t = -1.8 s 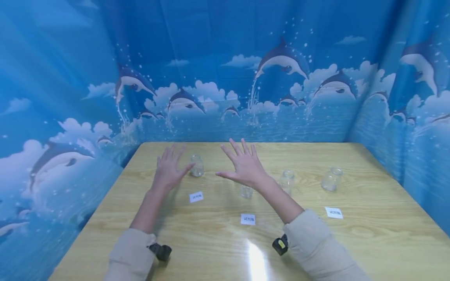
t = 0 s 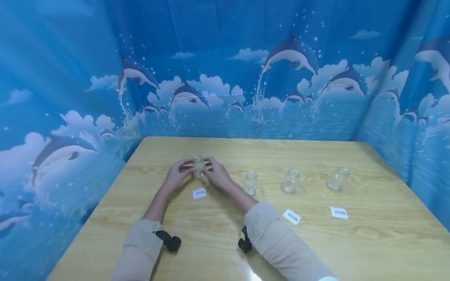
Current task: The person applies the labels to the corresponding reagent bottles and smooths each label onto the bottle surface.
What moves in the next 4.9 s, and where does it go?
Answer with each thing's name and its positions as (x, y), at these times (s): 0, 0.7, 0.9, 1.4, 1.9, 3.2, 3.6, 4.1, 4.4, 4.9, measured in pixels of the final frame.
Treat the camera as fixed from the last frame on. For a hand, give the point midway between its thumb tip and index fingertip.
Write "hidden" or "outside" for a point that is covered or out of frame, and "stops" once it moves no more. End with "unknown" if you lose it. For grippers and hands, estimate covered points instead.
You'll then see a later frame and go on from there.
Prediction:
left hand: (193, 164) (193, 171) (193, 172) (190, 172) (195, 192) stops
right hand: (201, 165) (201, 172) (201, 173) (203, 174) (202, 189) (203, 193) (203, 191) stops

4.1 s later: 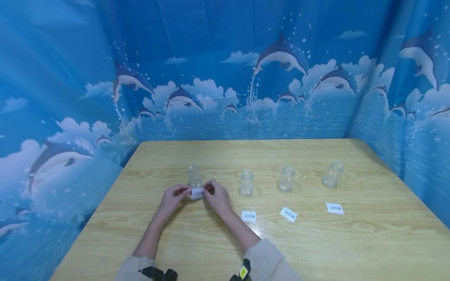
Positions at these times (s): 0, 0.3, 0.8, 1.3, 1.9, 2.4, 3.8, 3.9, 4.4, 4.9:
blank label backing paper: hidden hidden hidden hidden hidden hidden (189, 194) (189, 194) (180, 194) (179, 198)
left hand: (190, 190) (191, 191) (191, 193) (191, 193) (192, 194) (191, 195) (187, 189) (185, 189) (175, 190) (175, 193)
right hand: (202, 190) (202, 189) (201, 190) (193, 194) (191, 195) (195, 193) (199, 192) stops

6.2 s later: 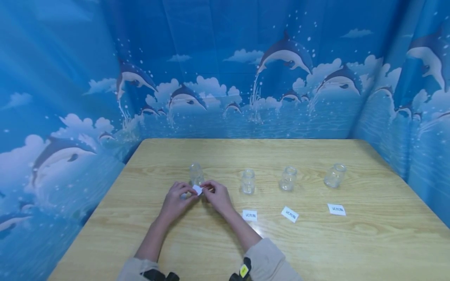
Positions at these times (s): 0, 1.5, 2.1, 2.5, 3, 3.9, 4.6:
left hand: (196, 196) (190, 187) (189, 184) (190, 182) (190, 181) (189, 176) (189, 177)
right hand: (201, 189) (202, 186) (201, 184) (201, 182) (201, 181) stops

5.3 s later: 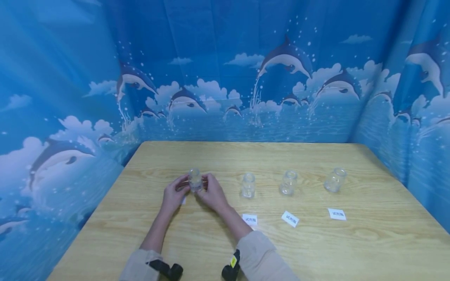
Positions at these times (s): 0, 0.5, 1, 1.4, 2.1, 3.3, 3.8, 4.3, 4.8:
small clear glass bottle: (248, 186) (248, 186) (248, 186) (248, 186) (248, 186) (249, 185) (244, 183) (238, 180) (236, 179)
left hand: (188, 181) (189, 181) (188, 182) (189, 182) (183, 172) (245, 184) (240, 181) (234, 177) (232, 177)
right hand: (197, 185) (198, 184) (200, 182) (200, 183) (205, 174) (252, 186) (247, 183) (241, 179) (240, 179)

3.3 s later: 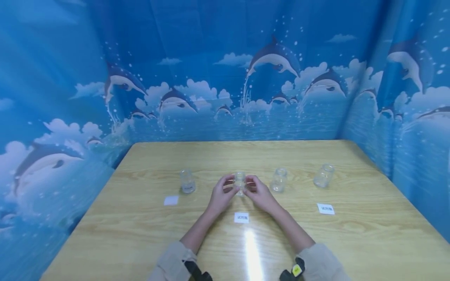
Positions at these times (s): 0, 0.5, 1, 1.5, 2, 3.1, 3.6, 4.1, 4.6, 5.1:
small clear glass bottle: (240, 183) (236, 182) (229, 179) stops
white printed label: (241, 218) (241, 218) (241, 218) (241, 218) (241, 218) (230, 205) stops
left hand: (236, 182) (231, 179) (225, 176) (223, 176) (221, 185) (226, 205) stops
right hand: (243, 185) (238, 181) (232, 178) (231, 178) (239, 190) (233, 204) (232, 204) (232, 204) (231, 204) (232, 200)

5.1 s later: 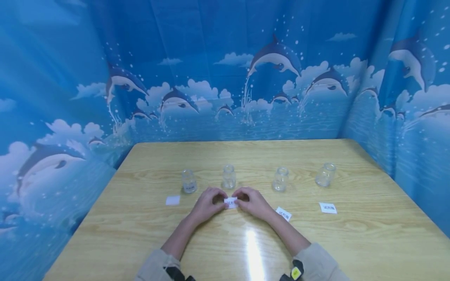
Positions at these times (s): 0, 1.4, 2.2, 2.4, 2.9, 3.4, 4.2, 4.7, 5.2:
left hand: (227, 201) (228, 203) (229, 205) (229, 205) (226, 202) (223, 196) (223, 192) (220, 190) (215, 189)

